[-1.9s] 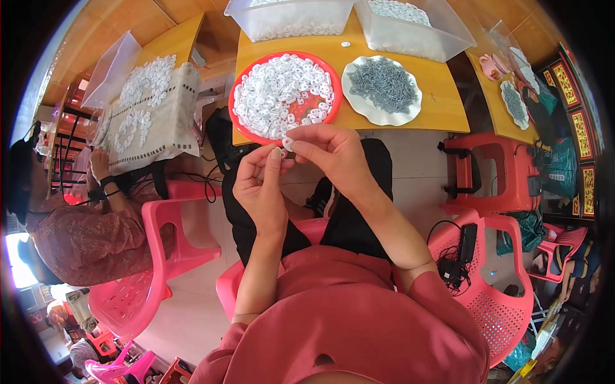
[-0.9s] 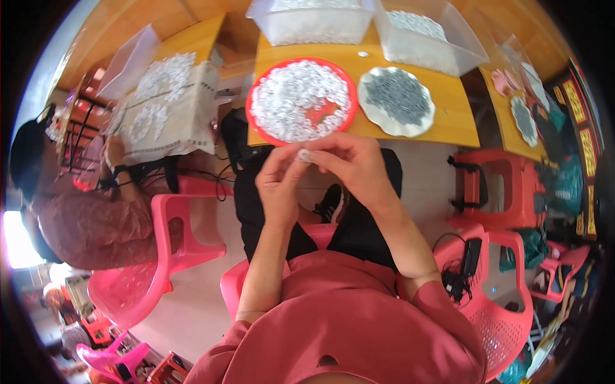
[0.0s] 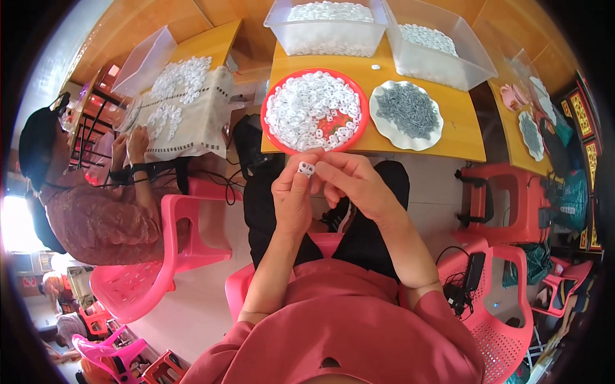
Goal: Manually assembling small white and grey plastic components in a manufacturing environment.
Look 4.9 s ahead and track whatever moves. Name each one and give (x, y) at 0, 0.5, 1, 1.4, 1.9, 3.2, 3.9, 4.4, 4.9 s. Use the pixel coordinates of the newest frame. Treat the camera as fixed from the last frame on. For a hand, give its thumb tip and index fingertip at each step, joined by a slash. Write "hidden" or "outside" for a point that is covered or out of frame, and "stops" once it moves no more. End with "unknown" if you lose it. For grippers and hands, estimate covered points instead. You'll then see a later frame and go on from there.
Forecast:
left hand: (304, 170)/(317, 155) (297, 171)/(313, 154) (292, 177)/(318, 160) (291, 176)/(317, 157) (289, 168)/(310, 154) (277, 162)/(292, 153) (299, 162)/(309, 157) (299, 159)/(310, 155) (330, 171)/(331, 167)
right hand: (324, 165)/(316, 173) (314, 178)/(318, 184) (310, 188)/(322, 180) (311, 183)/(326, 182) (309, 180)/(314, 173) (345, 143)/(337, 151) (332, 118)/(342, 118) (326, 149)/(327, 146) (349, 168)/(349, 160)

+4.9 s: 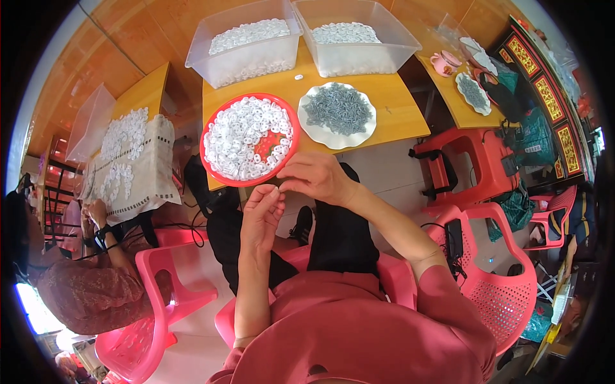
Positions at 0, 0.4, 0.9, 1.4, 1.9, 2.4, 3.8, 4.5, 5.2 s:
right hand: (291, 184)/(289, 176) (330, 120)/(331, 119) (329, 123)/(331, 124) (329, 126)/(330, 125) (331, 124)/(330, 124) (331, 126)/(332, 127) (286, 187)/(276, 176) (283, 188)/(281, 176) (290, 188)/(289, 183)

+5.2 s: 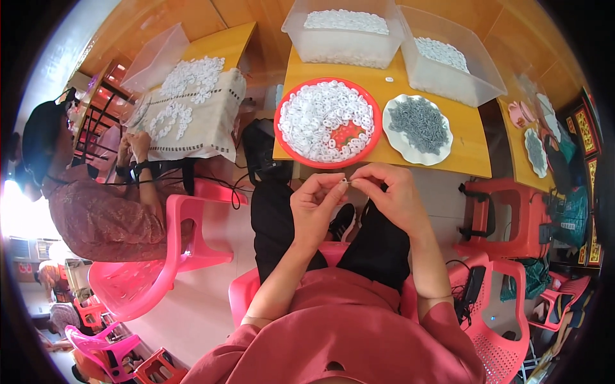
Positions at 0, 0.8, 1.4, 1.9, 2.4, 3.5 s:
small white plastic plunger: (344, 180) (334, 175) (309, 167) (321, 171) (324, 175) (328, 178)
tiny grey metal spring: (349, 181) (338, 175) (313, 167) (325, 169) (327, 171) hidden
left hand: (344, 185)/(344, 176) (335, 179)/(334, 172) (308, 171)/(307, 164) (318, 176)/(318, 167) (321, 179)/(321, 169) (329, 182)/(324, 174)
right hand: (361, 183)/(362, 177) (354, 159)/(355, 159) (332, 145)/(338, 141) (337, 176)/(327, 170) (341, 177)/(335, 167) (345, 176)/(339, 165)

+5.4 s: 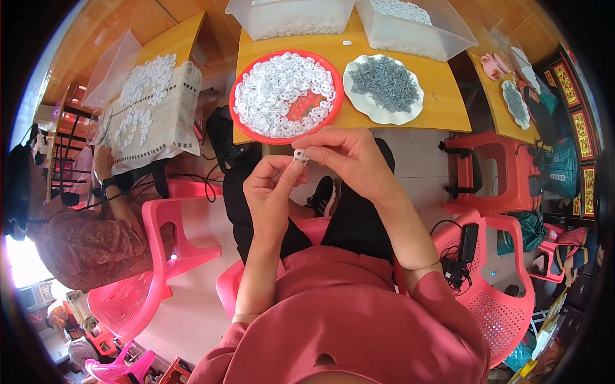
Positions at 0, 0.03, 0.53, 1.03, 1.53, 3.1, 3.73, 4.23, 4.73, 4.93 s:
small white plastic plunger: (300, 160) (300, 160) (293, 165) (287, 162) hidden hidden hidden hidden hidden hidden
white two-hole plastic cord lock shell: (300, 155) (300, 155) (293, 159) (286, 157) (281, 159) (284, 154) (286, 157) hidden hidden hidden
left hand: (300, 164)/(299, 162) (299, 165)/(299, 161) (300, 167)/(303, 148) (288, 164)/(291, 144) (273, 164)/(285, 145) (283, 158)/(290, 141) (271, 155)/(272, 135) (270, 151)/(274, 142) (290, 156)/(280, 138) (290, 155)/(284, 140)
right hand: (312, 153)/(301, 144) (311, 154)/(301, 145) (307, 157)/(316, 141) (299, 157)/(296, 169) (290, 173)/(299, 164) (300, 151)/(291, 170) (297, 152)/(298, 168) (348, 67)/(345, 64) (314, 83)/(309, 80) (334, 87)/(332, 85)

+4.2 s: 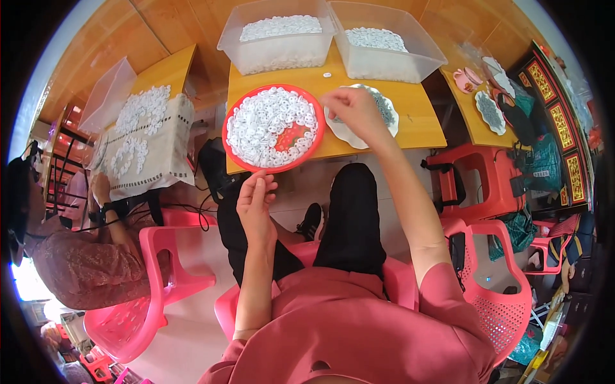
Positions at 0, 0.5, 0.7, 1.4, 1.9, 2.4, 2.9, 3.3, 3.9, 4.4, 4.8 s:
tiny grey metal spring: hidden hidden hidden hidden hidden hidden hidden (309, 139) (331, 156) (321, 166) hidden
left hand: (261, 180)/(264, 172) (279, 184)/(269, 168) (279, 183)/(273, 170) (281, 183)/(276, 170) (281, 182)/(280, 171) (275, 182)/(279, 178) (277, 185)/(280, 178) (280, 183)/(280, 174) (319, 164)/(320, 155) (317, 170)/(316, 165) (310, 163)/(312, 162)
right hand: (327, 100)/(325, 97) (298, 116)/(293, 113) (316, 118)/(315, 116) (308, 131)/(314, 125) (289, 181)/(290, 182) (356, 122)/(355, 123) (354, 112)/(356, 110) (323, 139)/(318, 136) (341, 151)/(334, 141) (329, 168)/(325, 159) (354, 140)/(353, 132)

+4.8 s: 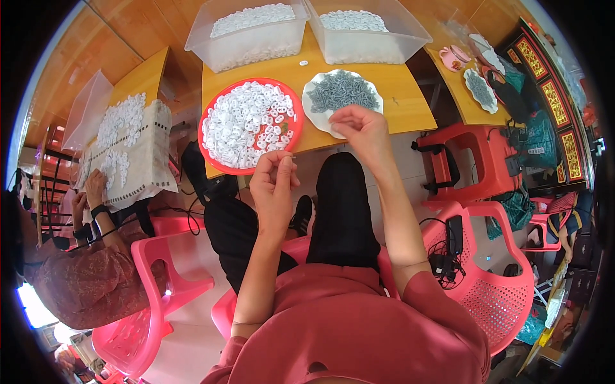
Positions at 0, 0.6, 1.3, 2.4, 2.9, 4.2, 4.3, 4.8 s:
small white plastic plunger: hidden hidden (267, 168) (269, 171) (268, 174) (253, 170) stops
tiny grey metal spring: hidden hidden (271, 165) (271, 170) (269, 173) (253, 168) stops
white two-hole plastic cord lock shell: hidden hidden hidden hidden hidden (266, 131) (265, 131) (264, 155)
left hand: (290, 160)/(292, 158) (287, 166)/(292, 163) (267, 172)/(266, 162) (271, 174)/(268, 169) (269, 177)/(267, 172) (253, 173)/(251, 169) stops
right hand: (336, 130)/(335, 121) (334, 123)/(331, 114) (287, 166)/(284, 160) (284, 170)/(282, 167) (280, 174)/(277, 170) (277, 126)/(273, 126) (276, 126)/(273, 125) (269, 153)/(271, 155)

